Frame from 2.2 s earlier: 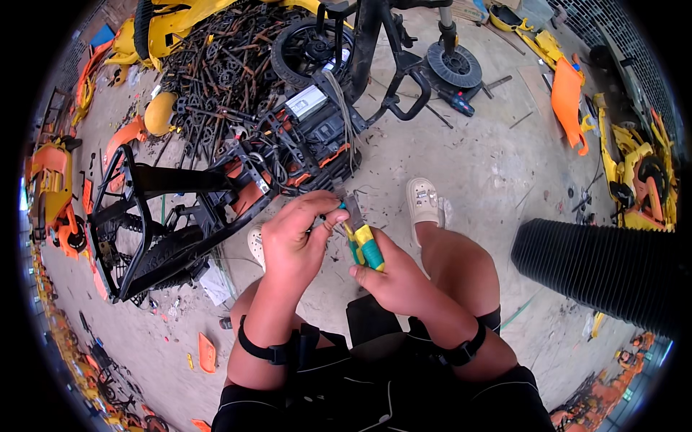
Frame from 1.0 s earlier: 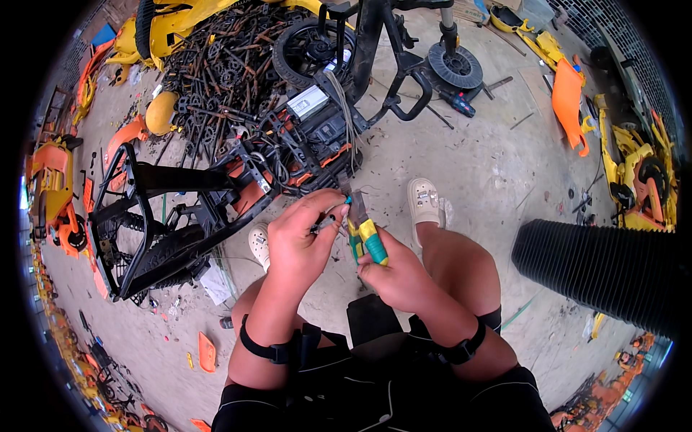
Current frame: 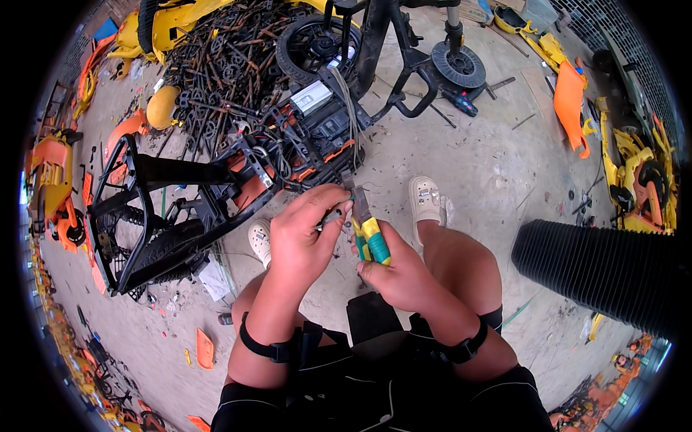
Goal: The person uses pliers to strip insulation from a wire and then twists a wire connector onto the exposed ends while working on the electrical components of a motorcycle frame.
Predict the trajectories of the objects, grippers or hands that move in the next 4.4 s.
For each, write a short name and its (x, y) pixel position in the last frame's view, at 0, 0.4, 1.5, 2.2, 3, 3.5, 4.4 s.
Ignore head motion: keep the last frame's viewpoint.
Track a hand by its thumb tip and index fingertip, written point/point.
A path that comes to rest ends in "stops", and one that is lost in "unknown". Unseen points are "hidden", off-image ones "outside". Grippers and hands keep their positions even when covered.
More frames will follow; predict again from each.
green and yellow handled pliers: (367, 227) (360, 232) (344, 228) (346, 219) (342, 183) (330, 179) (347, 183)
short gray metal rod: (330, 217) (309, 200) (297, 191) (313, 190) hidden hidden hidden
left hand: (345, 207)/(343, 196) (336, 196)/(338, 176) (326, 192)/(329, 174) (331, 183)/(336, 170) (365, 192)/(350, 185) (356, 190)/(344, 190) (317, 160)/(339, 164)
right hand: (359, 264)/(357, 232) (355, 275)/(347, 240) (338, 266)/(321, 239) (331, 252)/(328, 229) (331, 235)/(345, 211) (327, 222)/(351, 203) (332, 234)/(333, 225)

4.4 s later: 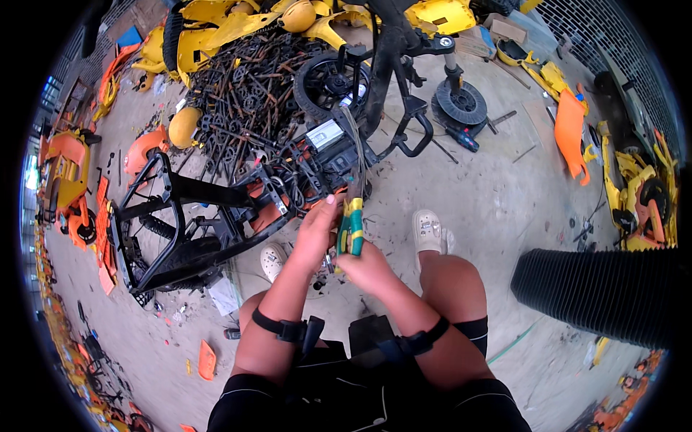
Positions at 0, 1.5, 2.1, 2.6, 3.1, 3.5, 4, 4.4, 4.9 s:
green and yellow handled pliers: (353, 214) (353, 232) (347, 230) (338, 235) (344, 233) stops
short gray metal rod: hidden (307, 218) (292, 219) (295, 227) (309, 218) (314, 218) stops
left hand: (327, 193)/(347, 197) (336, 212)/(332, 195) (318, 211)/(322, 206) (314, 216)/(313, 215) (325, 208)/(322, 208) stops
right hand: (337, 257)/(339, 250) (340, 281)/(351, 252) (363, 273)/(375, 233) (351, 274)/(350, 233) (348, 278)/(350, 233) stops

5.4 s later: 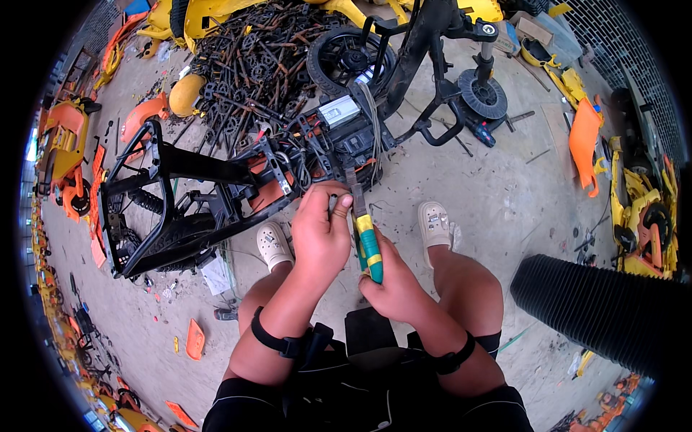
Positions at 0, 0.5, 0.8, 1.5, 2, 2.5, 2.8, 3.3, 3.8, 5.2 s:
short gray metal rod: (332, 203) (334, 204) (335, 204) (340, 207) (346, 209) (345, 211) (345, 212) (345, 215) (345, 215) (331, 206)
left hand: (346, 198)/(342, 199) (348, 200)/(343, 200) (348, 201)/(344, 200) (345, 203)/(345, 197) (333, 215)/(344, 197) (337, 211)/(344, 200) (336, 213)/(344, 202) (336, 215)/(345, 203) (336, 219)/(344, 203) (358, 201)/(351, 186)
right hand: (365, 277)/(372, 222) (368, 282)/(375, 224) (369, 282)/(375, 223) (365, 279)/(375, 222) (371, 282)/(377, 222) (368, 283)/(377, 224) (369, 284)/(378, 224) (371, 287)/(375, 224) (372, 285)/(376, 224) (363, 275)/(370, 239)

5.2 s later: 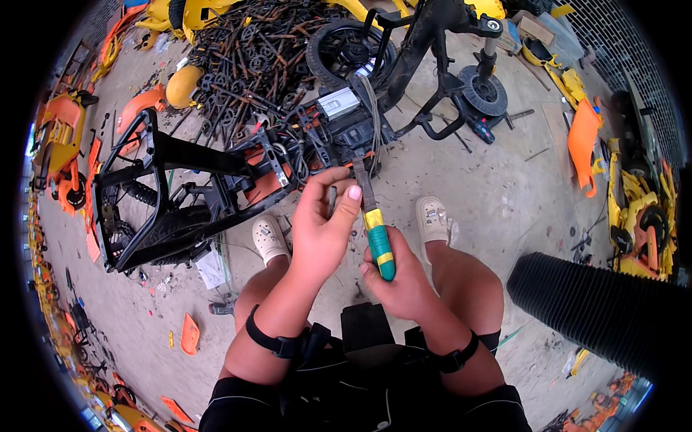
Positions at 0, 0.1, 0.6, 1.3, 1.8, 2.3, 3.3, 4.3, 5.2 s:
green and yellow handled pliers: (373, 219) (376, 221) (371, 226) (367, 239) (365, 237) (364, 242) (375, 240) (386, 223) (391, 225)
short gray metal rod: (331, 198) (346, 200) (351, 212) (350, 230) (319, 201) (319, 213) (323, 212) (327, 209) (330, 204)
left hand: (359, 192)/(351, 177) (368, 196)/(369, 187) (387, 226)/(376, 216) (390, 237)/(387, 249) (347, 196)/(366, 187) (362, 218)/(369, 187) (358, 204)/(369, 181) (353, 203)/(359, 206) (344, 201)/(358, 218)
right hand: (363, 269)/(370, 232) (364, 266)/(373, 231) (354, 267)/(343, 264) (359, 273)/(346, 286) (359, 285)/(337, 263) (362, 288)/(345, 265) (376, 286)/(362, 251) (402, 254)/(410, 218) (404, 250)/(408, 212)

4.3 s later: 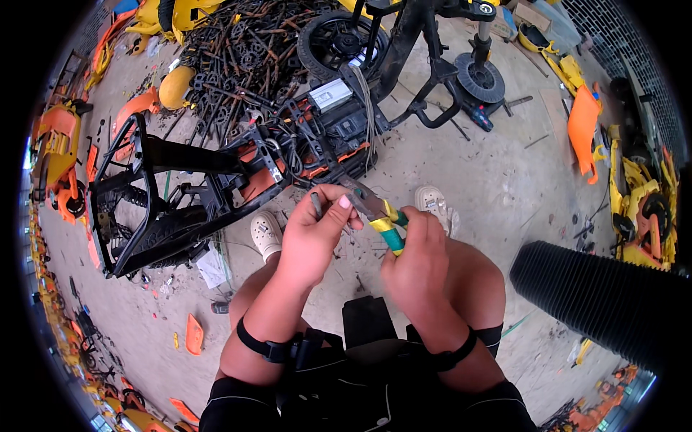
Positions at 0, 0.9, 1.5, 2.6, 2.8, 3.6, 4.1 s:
green and yellow handled pliers: (381, 216) (386, 218) (374, 240) (443, 194) (393, 160) (377, 154) (365, 171)
short gray metal rod: (317, 204) (320, 199) (326, 195) (329, 169) (319, 169) (316, 162) (322, 166)
left hand: (344, 197)/(350, 200) (333, 196)/(349, 212) (341, 186)/(358, 193) (325, 170)/(342, 159) (313, 165)/(322, 157) (324, 168)/(317, 156) (329, 176)/(322, 158)
right hand: (398, 247)/(405, 210) (400, 243)/(402, 204) (383, 286)/(364, 264) (420, 252)/(406, 197) (388, 222)/(366, 178) (375, 206)/(362, 176) (383, 218)/(369, 157)

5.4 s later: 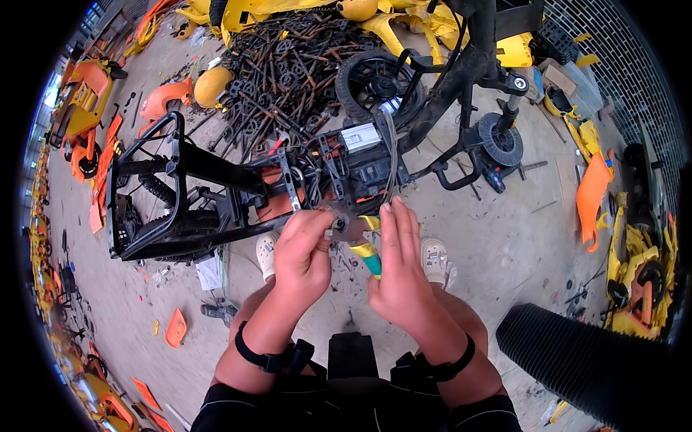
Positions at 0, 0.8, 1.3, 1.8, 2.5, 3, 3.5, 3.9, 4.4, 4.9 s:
short gray metal rod: (334, 225) (332, 221) (335, 221) (338, 202) (332, 206) (328, 210) (319, 201) stops
left hand: (324, 231)/(332, 214) (326, 229)/(335, 212) (317, 233)/(334, 212) (326, 230)/(341, 210) (319, 226)/(331, 207) (351, 217)/(336, 217) (343, 205)/(325, 213) (346, 214)/(324, 217) (343, 217)/(319, 218) (343, 215)/(317, 212)
right hand: (385, 270)/(386, 206) (386, 267)/(392, 204) (382, 275)/(388, 209) (369, 270)/(373, 213) (347, 256)/(354, 229) (341, 254)/(347, 227) (337, 266)/(339, 238) (339, 262)/(342, 251) (340, 262)/(340, 253) (344, 258)/(345, 250)

